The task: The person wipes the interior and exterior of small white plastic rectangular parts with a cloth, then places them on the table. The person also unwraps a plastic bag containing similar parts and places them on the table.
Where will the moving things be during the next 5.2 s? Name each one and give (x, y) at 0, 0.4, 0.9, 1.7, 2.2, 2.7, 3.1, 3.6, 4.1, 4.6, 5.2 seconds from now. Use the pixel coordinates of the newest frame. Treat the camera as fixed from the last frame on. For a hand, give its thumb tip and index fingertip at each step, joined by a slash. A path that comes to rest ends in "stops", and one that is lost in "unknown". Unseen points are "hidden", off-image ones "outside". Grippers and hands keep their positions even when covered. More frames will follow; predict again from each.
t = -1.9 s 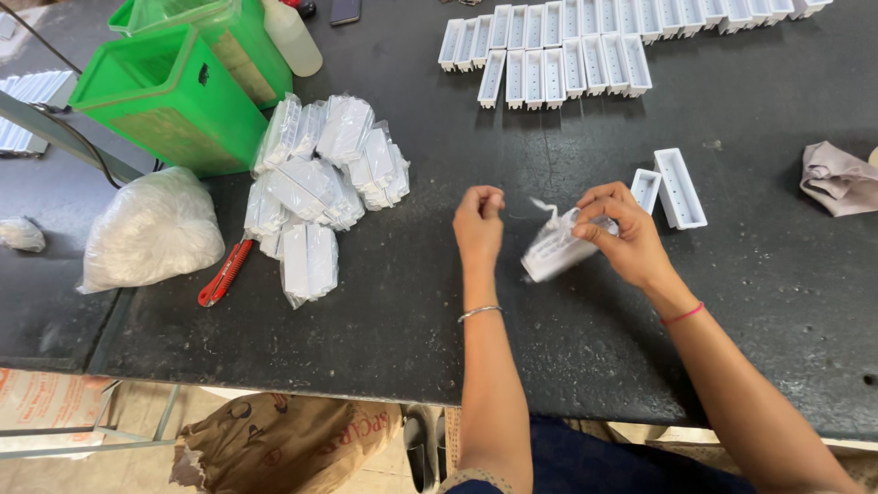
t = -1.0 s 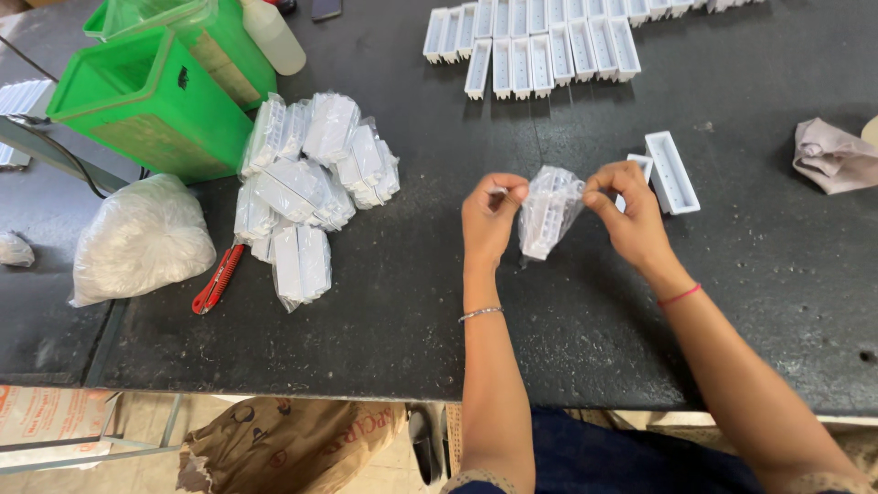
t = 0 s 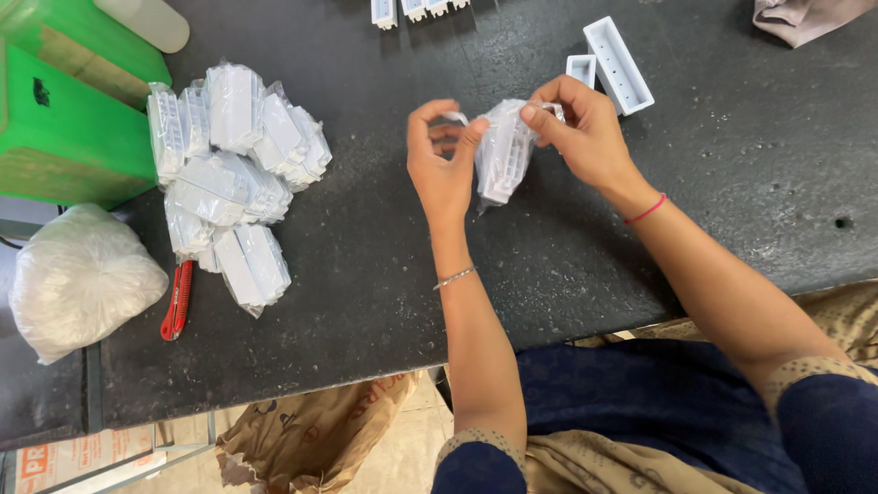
clear plastic bag: (503, 148) (509, 147) (511, 140) (505, 138) (505, 130) (490, 144) (506, 146) (520, 196) (522, 169) (523, 161) (511, 93)
white rectangular plastic part: (509, 161) (512, 161) (508, 155) (509, 150) (511, 142) (501, 156) (500, 156) (502, 176) (515, 171) (521, 165) (479, 147)
white rectangular plastic part: (494, 151) (504, 136) (505, 139) (502, 137) (505, 129) (495, 141) (498, 138) (504, 144) (514, 140) (521, 134) (506, 117)
left hand: (482, 124)/(454, 117) (512, 150)/(487, 137) (490, 135)/(484, 130) (468, 130)/(464, 129) (458, 122)/(455, 126) (425, 126)/(424, 132) (458, 122)/(455, 132) (511, 202)/(491, 172) (512, 159)/(496, 135) (515, 141)/(503, 124) (429, 95)/(468, 73)
right hand: (526, 113)/(530, 110) (523, 125)/(538, 119) (526, 130)/(521, 107) (524, 123)/(532, 116) (541, 106)/(545, 105) (539, 117)/(543, 116) (554, 107)/(553, 93) (545, 126)/(538, 142) (519, 237)/(486, 215) (514, 214)/(503, 197) (518, 98)/(517, 18)

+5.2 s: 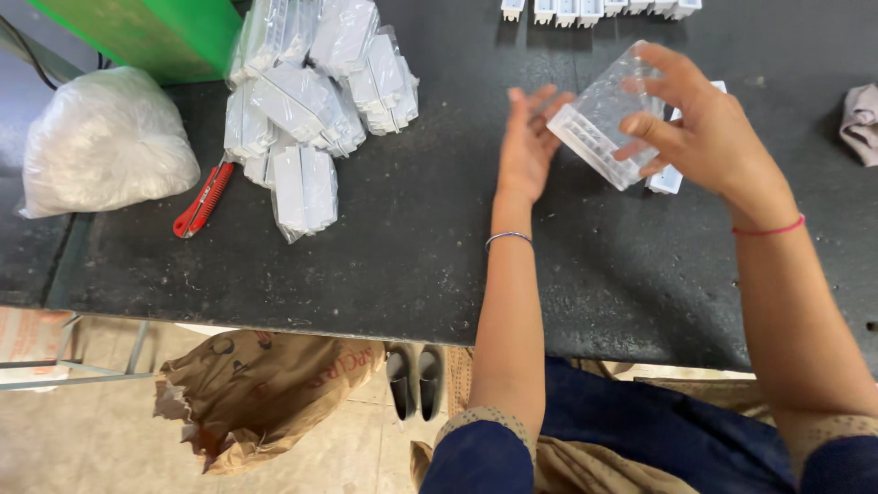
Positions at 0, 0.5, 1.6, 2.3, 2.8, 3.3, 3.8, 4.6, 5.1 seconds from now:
clear plastic bag: (615, 117) (642, 120) (637, 123) (627, 111) (635, 116) (639, 143) (646, 153) (628, 188) (615, 188)
white rectangular plastic part: (593, 148) (625, 136) (606, 130) (699, 115) (830, 131) (799, 123) stops
white rectangular plastic part: (601, 137) (607, 142) (583, 129) (573, 125) (577, 129) (591, 145) (603, 153) (582, 178) (587, 178)
left hand: (517, 97)/(553, 92) (563, 97)/(583, 92) (582, 98)/(592, 98) (550, 94)/(572, 93) (553, 98)/(568, 86) (576, 103)/(589, 100) (593, 105)/(605, 110) (584, 127)/(585, 129) (563, 127)/(566, 130)
right hand: (627, 122)/(644, 53) (676, 64)/(660, 64) (663, 154)/(663, 92) (736, 110)/(784, 76) (839, 158)/(865, 152) (713, 132)/(712, 128) (673, 166)/(665, 144) (601, 183)/(607, 172) (593, 187)/(604, 164)

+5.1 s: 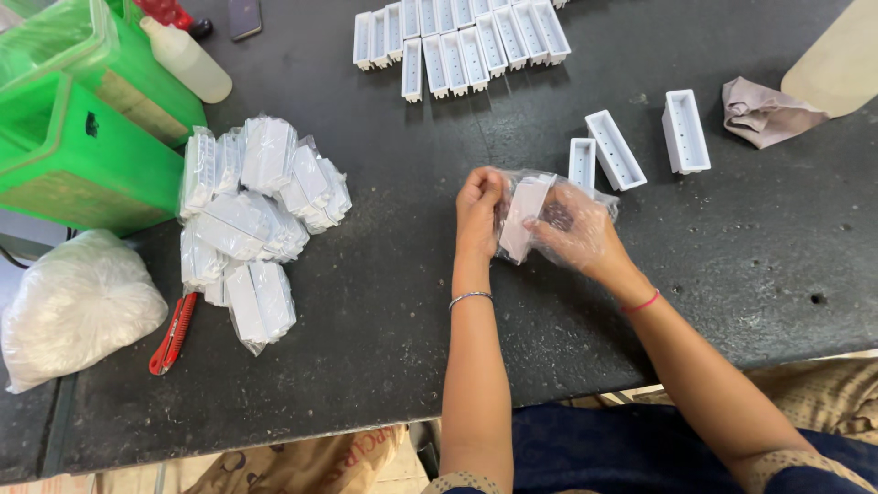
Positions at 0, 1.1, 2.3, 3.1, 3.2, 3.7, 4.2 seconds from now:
clear plastic bag: (556, 217) (528, 178) (598, 188) hidden hidden hidden hidden
white rectangular plastic part: (524, 217) (750, 161) (711, 175) stops
left hand: (496, 173)/(499, 174) (462, 167)/(468, 171) (559, 191)/(563, 183) (479, 169)/(485, 162) (478, 172)/(483, 164) (467, 173)/(469, 165) (472, 171)/(474, 163)
right hand: (530, 225)/(536, 200) (729, 152)/(747, 135) (608, 193)/(602, 161) unknown

